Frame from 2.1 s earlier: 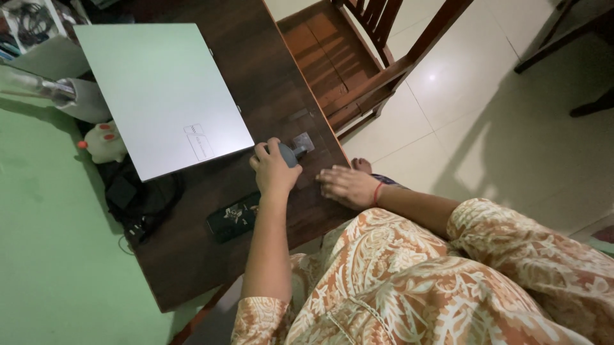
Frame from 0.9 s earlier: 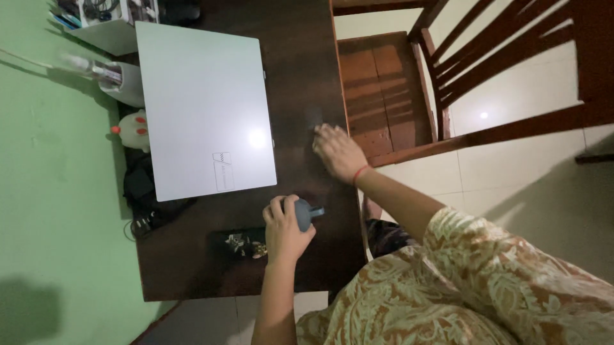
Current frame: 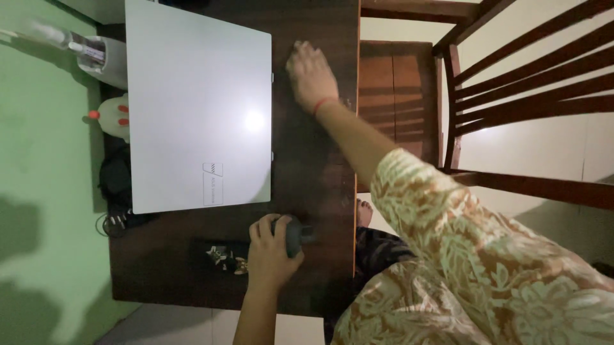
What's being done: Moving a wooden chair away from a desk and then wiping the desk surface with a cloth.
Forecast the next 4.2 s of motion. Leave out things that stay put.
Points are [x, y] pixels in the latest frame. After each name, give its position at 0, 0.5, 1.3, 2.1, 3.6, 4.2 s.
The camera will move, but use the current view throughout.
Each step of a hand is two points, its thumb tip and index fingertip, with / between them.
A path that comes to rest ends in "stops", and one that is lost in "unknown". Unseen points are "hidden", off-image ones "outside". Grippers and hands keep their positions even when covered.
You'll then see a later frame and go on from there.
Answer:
grey lidded bottle: [293, 236] [293, 235] [293, 236] [280, 241] [259, 245] [272, 250]
phone in black printed case: [223, 258] [223, 258] [223, 258] [223, 258] [223, 258] [217, 270]
small wiping cloth: [293, 63] [325, 93] [322, 81] [308, 227] [294, 266] [311, 272]
left hand: [297, 250]/[287, 218] [297, 248]/[288, 217] [298, 251]/[289, 220] [286, 256]/[276, 224] [257, 269]/[252, 223] [245, 286]/[233, 247]
right hand: [296, 69]/[292, 54] [329, 99]/[330, 78] [321, 84]/[325, 66] [313, 241]/[306, 223] [292, 277]/[296, 261] [311, 282]/[315, 265]

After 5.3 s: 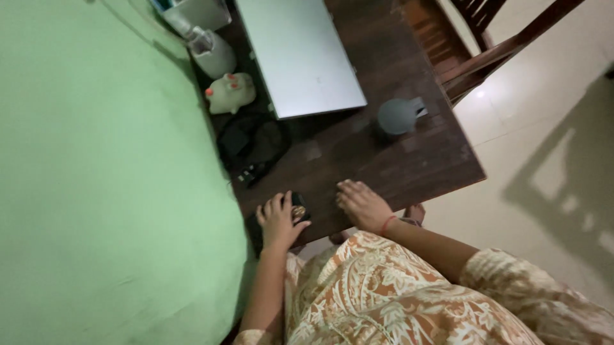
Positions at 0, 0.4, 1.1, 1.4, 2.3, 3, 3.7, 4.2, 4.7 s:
grey lidded bottle: [396, 118] [396, 118] [396, 118] [396, 118] [396, 118] [431, 127] [440, 135] [452, 125] [452, 125]
phone in black printed case: [278, 219] [284, 230] [264, 234] [273, 237] stops
small wiping cloth: [342, 198] [333, 145] [338, 184] [323, 194] [381, 181] [469, 147] [479, 86] [434, 37] [397, 10]
left hand: [309, 224]/[287, 193] [311, 232]/[289, 203] [297, 210]/[277, 194] [316, 200]/[301, 166] [318, 201]/[296, 163] [444, 149]/[403, 117] [421, 154]/[403, 121] [387, 113]/[358, 123] [386, 110]/[354, 121]
right hand: [350, 208]/[345, 193] [330, 146]/[334, 134] [339, 192]/[339, 176] [326, 203]/[322, 187] [380, 191]/[379, 175] [472, 160]/[468, 139] [480, 99]/[473, 81] [439, 47]/[432, 33] [397, 18]/[393, 3]

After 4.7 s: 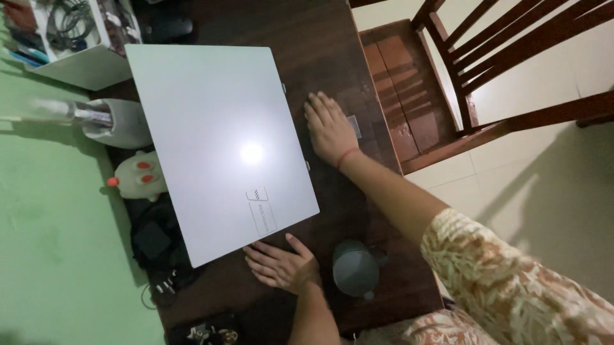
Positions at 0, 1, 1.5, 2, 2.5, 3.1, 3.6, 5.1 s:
small wiping cloth: [310, 112] [313, 72] [341, 52] [339, 154] [360, 134] [366, 186] [324, 136] [343, 166]
right hand: [310, 123]/[307, 103] [311, 80]/[311, 61] [339, 54]/[344, 34] [341, 165]/[336, 143] [358, 141]/[362, 118] [369, 199]/[362, 178] [325, 146]/[325, 124] [346, 179]/[341, 158]

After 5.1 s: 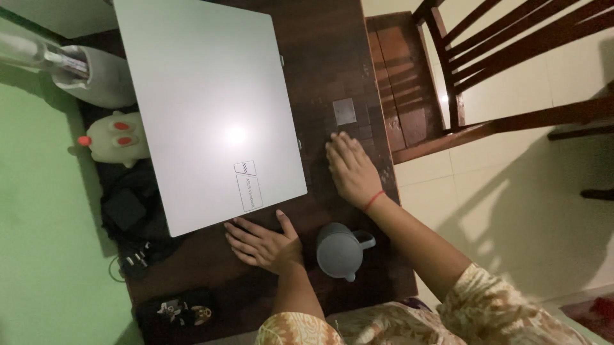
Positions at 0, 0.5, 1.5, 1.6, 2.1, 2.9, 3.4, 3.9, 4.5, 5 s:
grey lidded bottle: [340, 252] [340, 252] [340, 252] [340, 252] [302, 255] [273, 268] [271, 272] [284, 276] stops
small wiping cloth: [332, 151] [374, 179] [358, 287] [358, 286] [355, 291] [350, 287] [324, 285] [351, 257] [361, 216] [298, 149]
left hand: [278, 211]/[231, 220] [279, 214]/[232, 224] [303, 286]/[271, 257] [316, 293]/[283, 256] [314, 280]/[287, 241] [286, 288]/[259, 246] [281, 291]/[244, 246] [255, 273]/[231, 247] [246, 235]/[217, 221] [250, 235]/[221, 227]
right hand: [333, 165]/[332, 142] [371, 184]/[376, 163] [359, 297]/[357, 278] [358, 297]/[357, 279] [355, 301]/[354, 282] [350, 301]/[349, 281] [322, 303]/[327, 277] [349, 265]/[352, 244] [357, 224]/[363, 204] [297, 163]/[296, 141]

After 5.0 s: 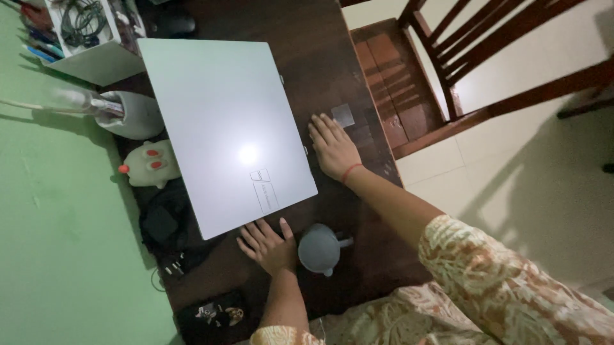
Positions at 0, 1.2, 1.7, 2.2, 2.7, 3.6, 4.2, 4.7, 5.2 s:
small wiping cloth: [314, 132] [350, 150] [345, 94] [304, 49] [322, 104] [388, 240] [405, 249] [386, 227] [335, 183]
left hand: [281, 220]/[254, 217] [281, 215]/[254, 211] [284, 216]/[255, 211] [287, 219]/[259, 215] [285, 217]/[258, 213] [275, 231]/[246, 222] [280, 229]/[245, 217] [296, 253]/[247, 221] [298, 265]/[251, 220]
right hand: [315, 146]/[311, 126] [352, 159]/[352, 138] [344, 99]/[348, 78] [301, 57]/[299, 39] [318, 117]/[325, 90] [386, 247]/[392, 227] [398, 259]/[408, 240] [382, 231]/[390, 214] [334, 196]/[333, 177]

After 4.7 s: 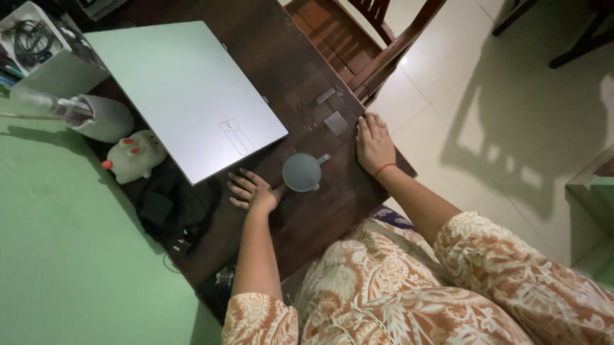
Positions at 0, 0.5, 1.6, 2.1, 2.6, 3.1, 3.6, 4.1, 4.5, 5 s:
grey lidded bottle: [301, 172] [301, 172] [301, 172] [301, 172] [301, 172] [299, 222] [296, 236] [298, 234] [298, 249] [275, 258]
small wiping cloth: [361, 130] [302, 105] [346, 119] [359, 186] [379, 176] [368, 166] [291, 185] [370, 150] [295, 167] [252, 206]
left hand: [291, 183]/[239, 170] [296, 192]/[242, 168] [298, 191]/[240, 165] [296, 200]/[242, 171] [328, 198]/[277, 166] [317, 236]/[279, 211] [315, 242]/[277, 224] [316, 239]/[278, 223] [317, 253]/[273, 239] [294, 259]/[244, 254]
right hand: [358, 135]/[361, 118] [305, 117]/[298, 100] [345, 122]/[349, 103] [361, 197]/[353, 181] [378, 180]/[381, 157] [375, 174]/[364, 154] [303, 195]/[291, 179] [370, 158]/[367, 141] [299, 180]/[293, 159] [268, 220]/[250, 205]

